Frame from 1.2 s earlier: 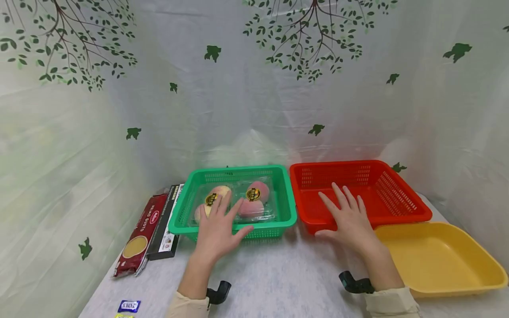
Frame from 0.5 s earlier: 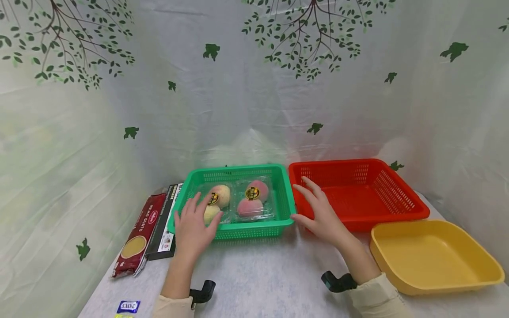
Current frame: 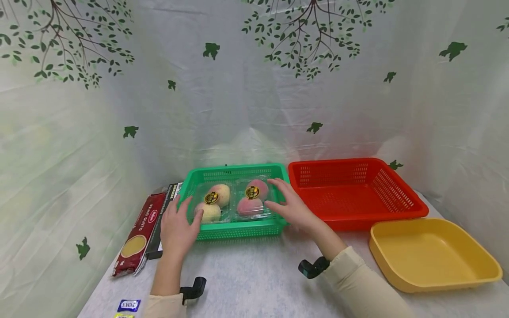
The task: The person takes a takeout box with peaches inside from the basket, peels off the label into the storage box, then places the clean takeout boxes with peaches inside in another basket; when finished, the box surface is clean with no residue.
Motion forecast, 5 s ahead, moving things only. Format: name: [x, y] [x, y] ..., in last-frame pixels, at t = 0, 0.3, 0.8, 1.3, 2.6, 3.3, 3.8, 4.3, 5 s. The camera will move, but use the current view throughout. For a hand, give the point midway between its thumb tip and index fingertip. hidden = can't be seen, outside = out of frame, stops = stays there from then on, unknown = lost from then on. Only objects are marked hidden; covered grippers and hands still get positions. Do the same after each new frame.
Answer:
clear box of pink peaches: [254, 199] [254, 199] [252, 199] [251, 197] [261, 182] [284, 199] [294, 228] [300, 251] [299, 267]
black and gold oval label: [252, 192] [252, 192] [253, 192] [250, 190] [261, 172] [289, 187] [299, 218] [301, 240] [299, 259]
left hand: [189, 204] [178, 205] [175, 207] [175, 207] [174, 208] [174, 208] [175, 208] [171, 208] [232, 218]
right hand: [259, 192] [254, 188] [251, 191] [250, 192] [271, 176] [301, 185] [310, 203] [307, 220] [302, 234]

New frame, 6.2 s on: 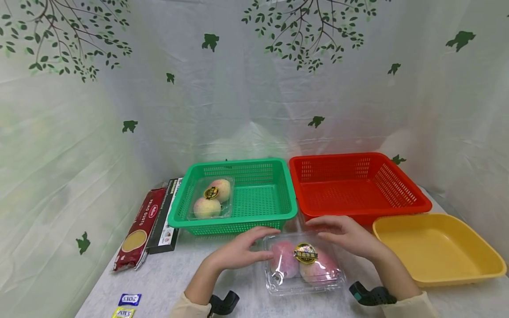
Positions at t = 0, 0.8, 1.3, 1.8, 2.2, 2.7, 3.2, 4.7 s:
black and gold oval label: [305, 253] [305, 253] [303, 247] [303, 248] [305, 249] [336, 230] [382, 220] [392, 241]
right hand: [304, 232] [293, 246] [293, 244] [294, 241] [295, 241] [326, 224] [373, 215] [384, 232]

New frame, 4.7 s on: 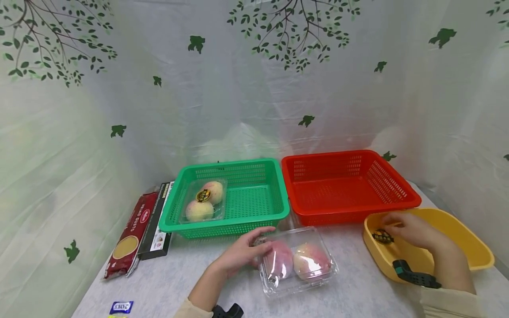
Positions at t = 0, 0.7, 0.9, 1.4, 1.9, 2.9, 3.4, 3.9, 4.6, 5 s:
clear box of pink peaches: [297, 261] [298, 268] [297, 269] [300, 275] [307, 260] [334, 179] [335, 183] [339, 186] [357, 186] [356, 187]
left hand: [266, 236] [266, 246] [268, 244] [273, 249] [276, 239] [305, 170] [318, 171] [323, 180] [337, 193] [334, 184]
right hand: [374, 227] [381, 188] [387, 185] [387, 189] stops

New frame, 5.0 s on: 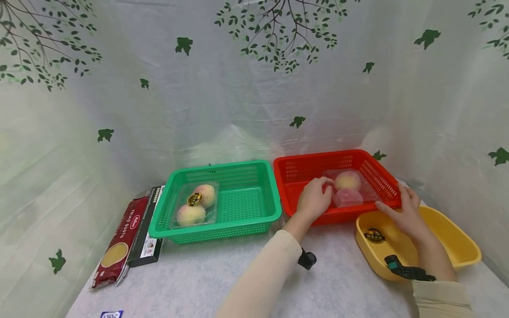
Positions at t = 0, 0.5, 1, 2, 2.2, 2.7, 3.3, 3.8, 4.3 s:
left hand: [325, 185] [314, 192] [281, 205] [181, 200] [167, 203] [155, 211] stops
right hand: [380, 192] [379, 193] [379, 194] [380, 193] [379, 191] [341, 178] [256, 181] [223, 192] [204, 201]

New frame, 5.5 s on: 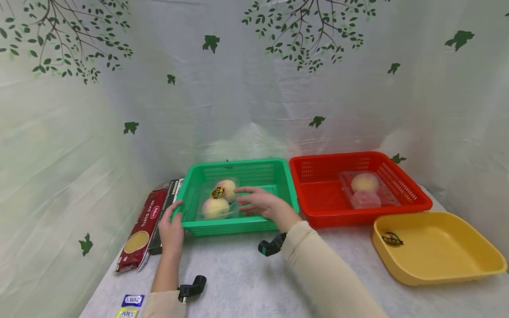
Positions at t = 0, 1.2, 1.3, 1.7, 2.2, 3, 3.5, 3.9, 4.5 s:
clear box of yellow-pink peaches: [219, 199] [237, 189] [240, 187] [253, 192] [270, 217] [299, 267] [303, 265] stops
black and gold oval label: [218, 193] [235, 181] [238, 178] [255, 181] [275, 205] [302, 259] [304, 255] stops
left hand: [173, 205] [173, 205] [173, 205] [173, 205] [174, 205] [171, 206] [183, 198] [240, 212] [276, 240]
right hand: [227, 195] [247, 183] [251, 182] [268, 186] [293, 207] [308, 234] [308, 233] [311, 234] [313, 235]

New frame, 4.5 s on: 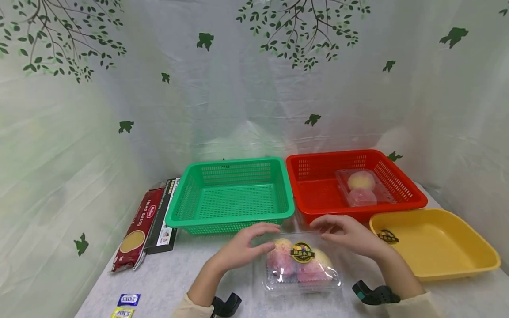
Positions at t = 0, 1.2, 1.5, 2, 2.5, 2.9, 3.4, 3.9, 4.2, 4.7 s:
black and gold oval label: [302, 253] [300, 249] [301, 252] [324, 232] [371, 213] [402, 225] [408, 230] [412, 235] [409, 236] [407, 236]
right hand: [308, 233] [290, 247] [289, 245] [314, 225] [366, 209] [395, 225] [403, 228] [406, 233] [403, 232] [406, 221]

